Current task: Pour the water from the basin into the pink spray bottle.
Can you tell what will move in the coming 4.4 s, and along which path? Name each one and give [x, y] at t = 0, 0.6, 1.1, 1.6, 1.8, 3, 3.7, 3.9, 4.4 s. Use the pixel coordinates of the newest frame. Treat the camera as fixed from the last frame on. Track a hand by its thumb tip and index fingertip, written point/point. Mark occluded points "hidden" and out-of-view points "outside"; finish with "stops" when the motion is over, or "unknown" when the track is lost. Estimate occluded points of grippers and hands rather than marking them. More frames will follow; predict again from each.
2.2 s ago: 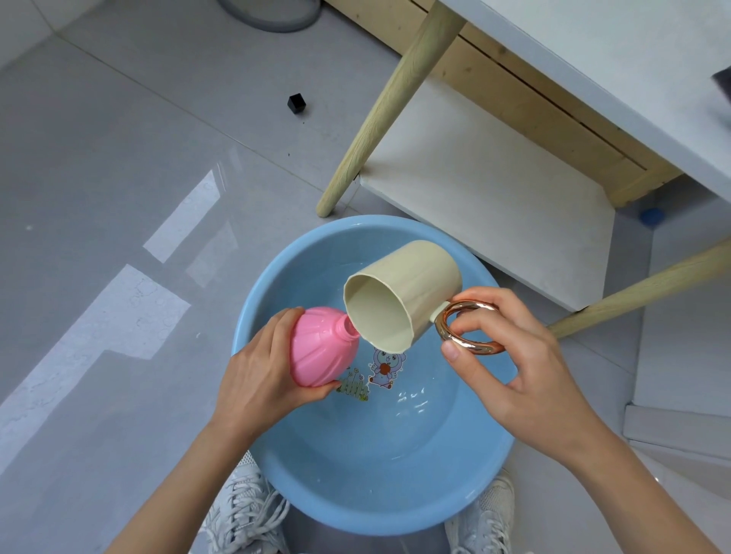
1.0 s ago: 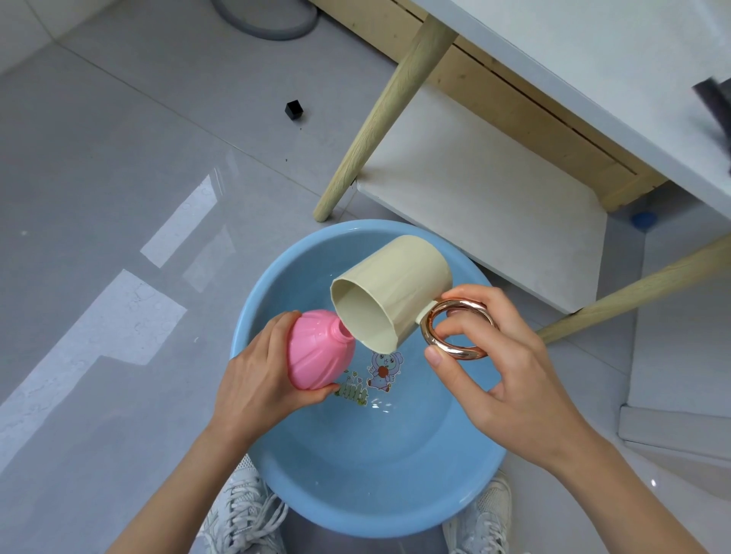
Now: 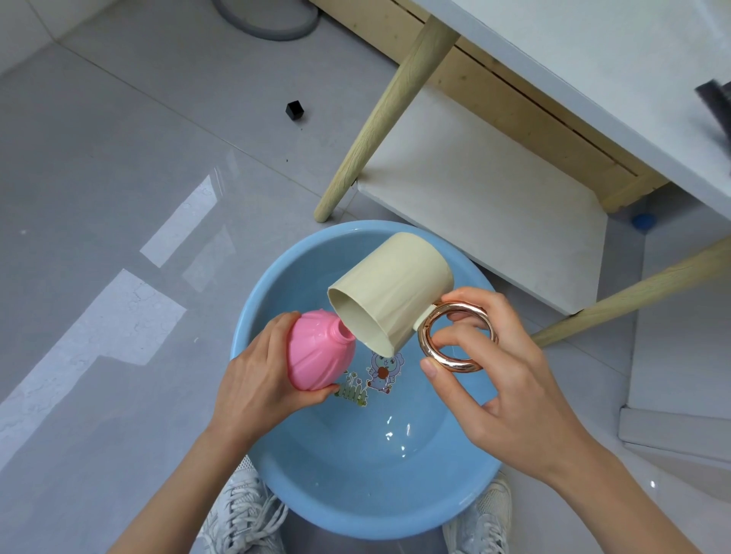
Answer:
cream mug with gold ring handle: [391, 292] [388, 294] [384, 298] [420, 302] [429, 314] [428, 325] [430, 309] [409, 312] [398, 306]
right hand: [428, 356]/[430, 350] [423, 364]/[428, 358] [426, 367]/[430, 365] [440, 333]/[441, 335] [433, 341]/[436, 343] [434, 334]/[437, 342] [514, 347]/[482, 355] [485, 344]/[451, 348] [447, 338]/[439, 347]

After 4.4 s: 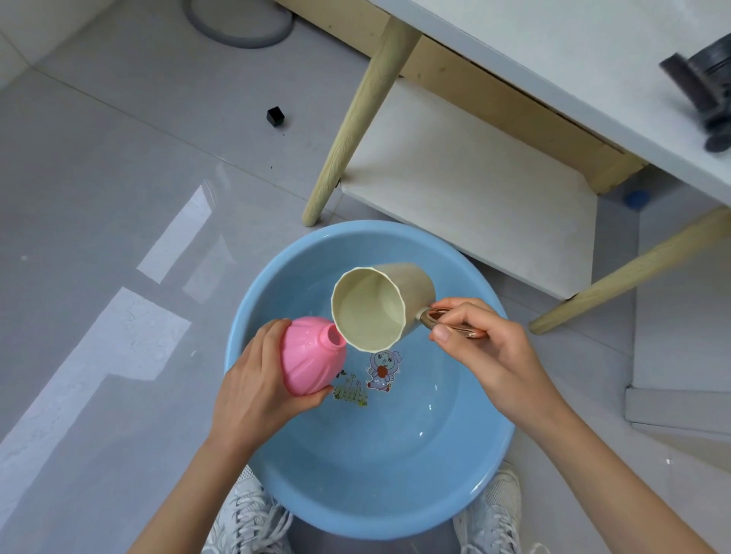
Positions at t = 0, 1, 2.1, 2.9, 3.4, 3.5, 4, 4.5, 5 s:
cream mug with gold ring handle: [384, 305] [379, 298] [376, 296] [375, 293] [374, 292] [373, 292] [372, 292] [369, 291] [366, 293]
right hand: [434, 334]/[428, 343] [423, 338]/[424, 343] [418, 341]/[422, 346] [415, 341]/[419, 346] [412, 343]/[416, 348] [411, 345]/[416, 347] [408, 349]/[414, 348] [403, 353]/[412, 354] [403, 355]/[414, 358]

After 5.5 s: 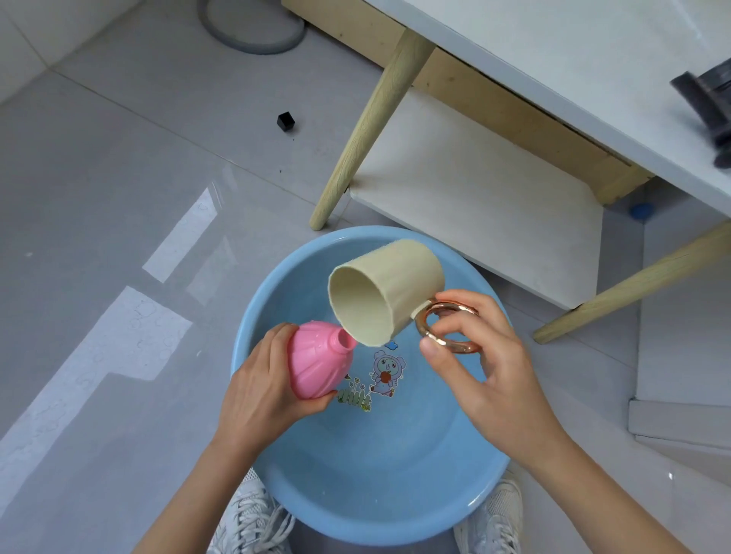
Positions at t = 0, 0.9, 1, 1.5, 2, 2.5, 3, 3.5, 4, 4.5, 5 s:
cream mug with gold ring handle: [386, 291] [425, 332] [425, 333] [420, 328] [436, 330] [403, 317] [383, 315] [384, 310] stops
right hand: [421, 341]/[421, 346] [424, 360]/[432, 365] [423, 361]/[432, 365] [419, 339]/[423, 343] [467, 338]/[471, 361] [478, 348]/[460, 359] [433, 344]/[434, 359] [429, 342]/[428, 351] [432, 343]/[430, 349] [427, 346]/[428, 353] [424, 349]/[428, 357]

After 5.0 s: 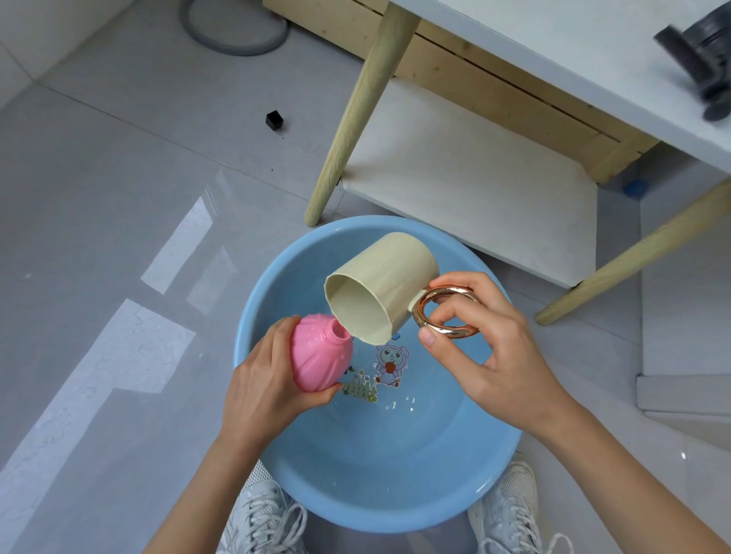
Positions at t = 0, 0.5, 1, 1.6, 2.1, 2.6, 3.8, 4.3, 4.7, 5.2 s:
cream mug with gold ring handle: [382, 287] [379, 285] [378, 285] [377, 284] [376, 283] [374, 283] [372, 281] [369, 282] [387, 281] [415, 312]
right hand: [426, 327]/[430, 336] [422, 329]/[430, 336] [421, 330]/[429, 337] [419, 331]/[426, 338] [417, 333]/[425, 339] [413, 335]/[424, 339] [408, 338]/[421, 344] [406, 342]/[420, 345] [427, 329]/[428, 338] [444, 326]/[441, 344]

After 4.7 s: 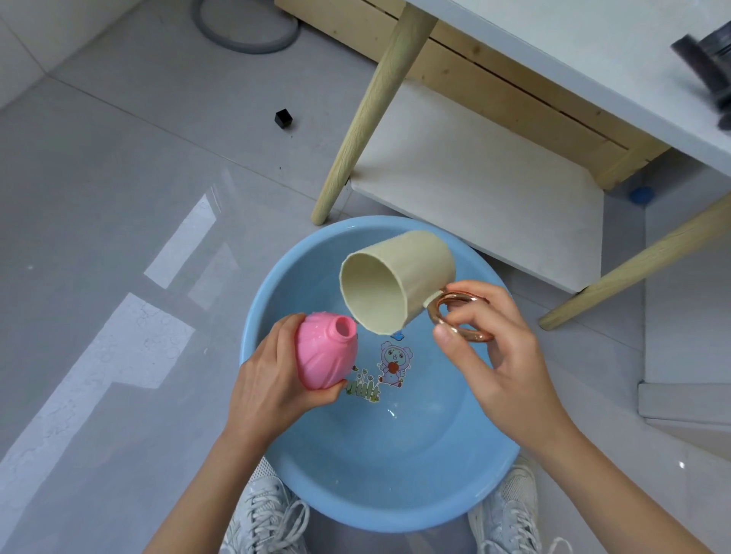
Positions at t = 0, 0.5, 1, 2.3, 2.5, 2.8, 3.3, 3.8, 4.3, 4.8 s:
cream mug with gold ring handle: [397, 281] [422, 313] [442, 322] [427, 309] [403, 309] [388, 303] [385, 297] [384, 295] stops
right hand: [436, 330]/[437, 339] [450, 328]/[447, 345] [437, 351]/[445, 357] [506, 335]/[481, 349] [464, 334]/[451, 347] [437, 332]/[432, 343] [430, 332]/[428, 341] [422, 341]/[428, 349] [418, 342]/[425, 348] [416, 345]/[426, 351]

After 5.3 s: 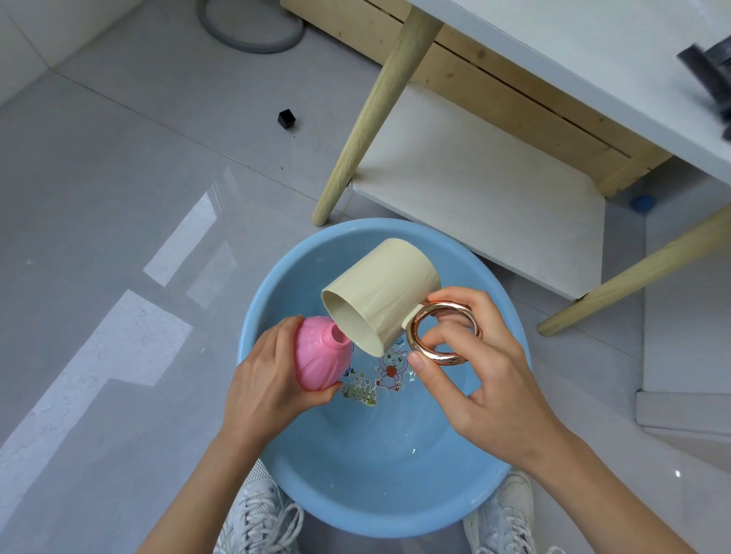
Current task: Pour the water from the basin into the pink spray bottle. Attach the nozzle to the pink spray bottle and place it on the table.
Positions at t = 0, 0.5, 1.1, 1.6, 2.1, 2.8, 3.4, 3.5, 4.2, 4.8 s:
pink spray bottle: [322, 353] [322, 354] [324, 356] [336, 346] [361, 328] [527, 297] outside outside outside hidden
cream mug with gold ring handle: [382, 295] [380, 301] [407, 305] [414, 317] [414, 316] [420, 323] stops
black spray nozzle: [715, 78] [715, 78] [715, 78] [715, 78] [715, 78] [715, 78] outside outside outside hidden
left hand: [339, 395]/[305, 325] [340, 395]/[306, 325] [340, 399]/[309, 328] [363, 386]/[324, 310] [391, 373]/[345, 290] [598, 403]/[490, 186] unknown
right hand: [414, 347]/[423, 354] [416, 350]/[422, 358] [445, 325]/[448, 343] [415, 354]/[419, 355] [410, 364]/[421, 356] [659, 255]/[673, 202] outside outside [714, 129]/[720, 102] unknown

